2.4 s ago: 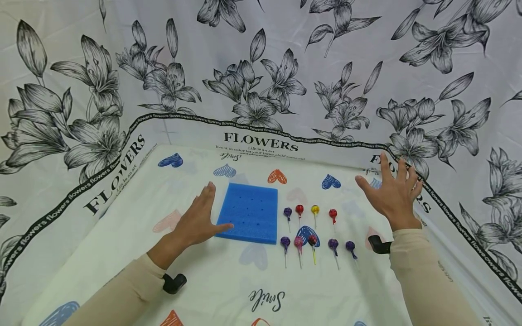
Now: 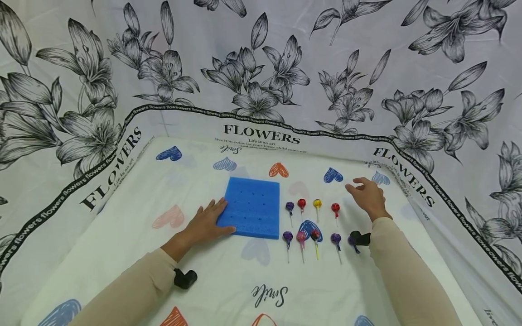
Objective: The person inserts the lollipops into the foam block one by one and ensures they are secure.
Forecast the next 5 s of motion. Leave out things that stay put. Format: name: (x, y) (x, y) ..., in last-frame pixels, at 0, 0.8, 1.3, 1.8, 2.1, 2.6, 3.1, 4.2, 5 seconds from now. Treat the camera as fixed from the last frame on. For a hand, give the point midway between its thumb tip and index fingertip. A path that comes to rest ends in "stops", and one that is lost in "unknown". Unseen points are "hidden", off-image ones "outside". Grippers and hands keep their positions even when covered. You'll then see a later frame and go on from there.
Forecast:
red lollipop: (335, 208) (334, 208) (337, 209) (329, 170) (318, 156) (292, 148) (267, 155) (243, 175) (242, 183)
right hand: (346, 183) (331, 205) (331, 204) (326, 166) (314, 153) (288, 146) (262, 152) (237, 173) (233, 182)

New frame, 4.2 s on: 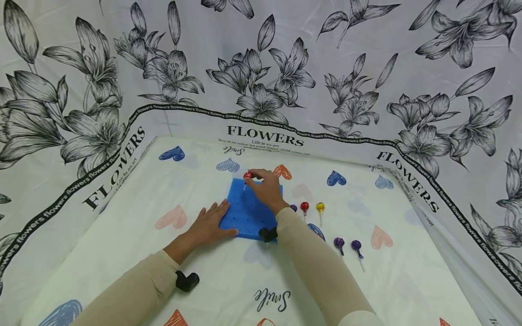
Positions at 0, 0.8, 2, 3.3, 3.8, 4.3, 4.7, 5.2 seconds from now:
yellow lollipop: (321, 207) (321, 207) hidden (319, 206) (318, 204) (313, 179) (297, 169) (268, 173)
right hand: (241, 174) (237, 184) (272, 165) (312, 202) (312, 202) (306, 177) (292, 168) (262, 171)

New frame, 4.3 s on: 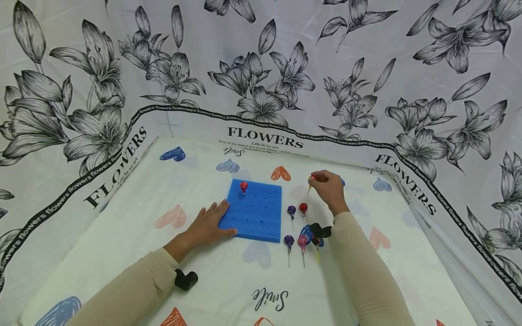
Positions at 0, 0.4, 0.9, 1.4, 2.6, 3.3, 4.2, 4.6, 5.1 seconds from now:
yellow lollipop: (312, 180) (296, 170) (267, 173) (261, 181) (257, 191) stops
red lollipop: (303, 207) (303, 207) (303, 207) (303, 207) (303, 207) (303, 207) (303, 208) (304, 201) (300, 187)
right hand: (305, 178) (291, 169) (262, 172) (254, 180) (260, 181) (294, 189) (296, 204) (297, 198) (293, 184)

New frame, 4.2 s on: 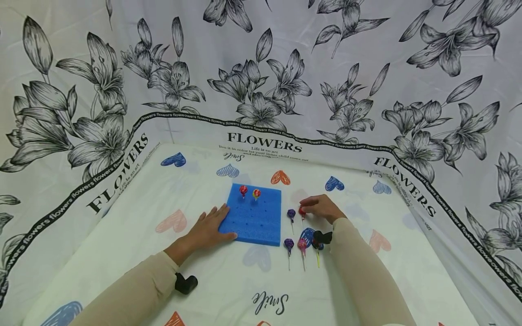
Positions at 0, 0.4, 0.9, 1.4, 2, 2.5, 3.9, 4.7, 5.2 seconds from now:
red lollipop: (303, 211) (303, 203) (298, 189) (287, 180) (273, 181) (270, 184) (265, 194) stops
right hand: (295, 207) (297, 201) (291, 187) (280, 180) (266, 181) (262, 185) (265, 184) (284, 194) (284, 208)

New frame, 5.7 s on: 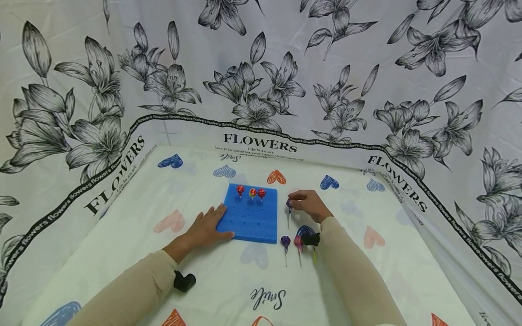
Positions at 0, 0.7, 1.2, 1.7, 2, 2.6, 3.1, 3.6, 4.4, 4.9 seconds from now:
purple lollipop: (290, 204) (280, 188) (253, 186) (240, 193) (236, 192) (235, 195) stops
right hand: (284, 201) (275, 187) (249, 184) (232, 189) (229, 190) (228, 196) (227, 197) (252, 177) (301, 184) (336, 197)

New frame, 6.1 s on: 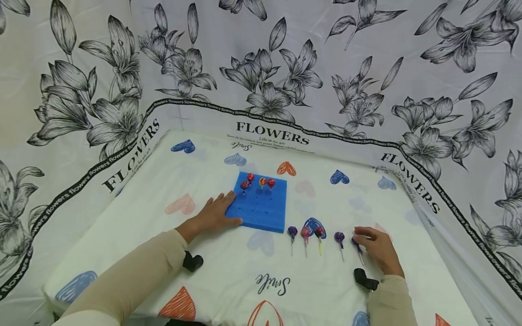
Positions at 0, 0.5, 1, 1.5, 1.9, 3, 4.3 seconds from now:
purple lollipop: (356, 240) (354, 240) (360, 213) (331, 186) (297, 173) (261, 184) (259, 189)
right hand: (349, 234) (347, 238) (356, 212) (328, 186) (294, 173) (255, 183) (267, 178)

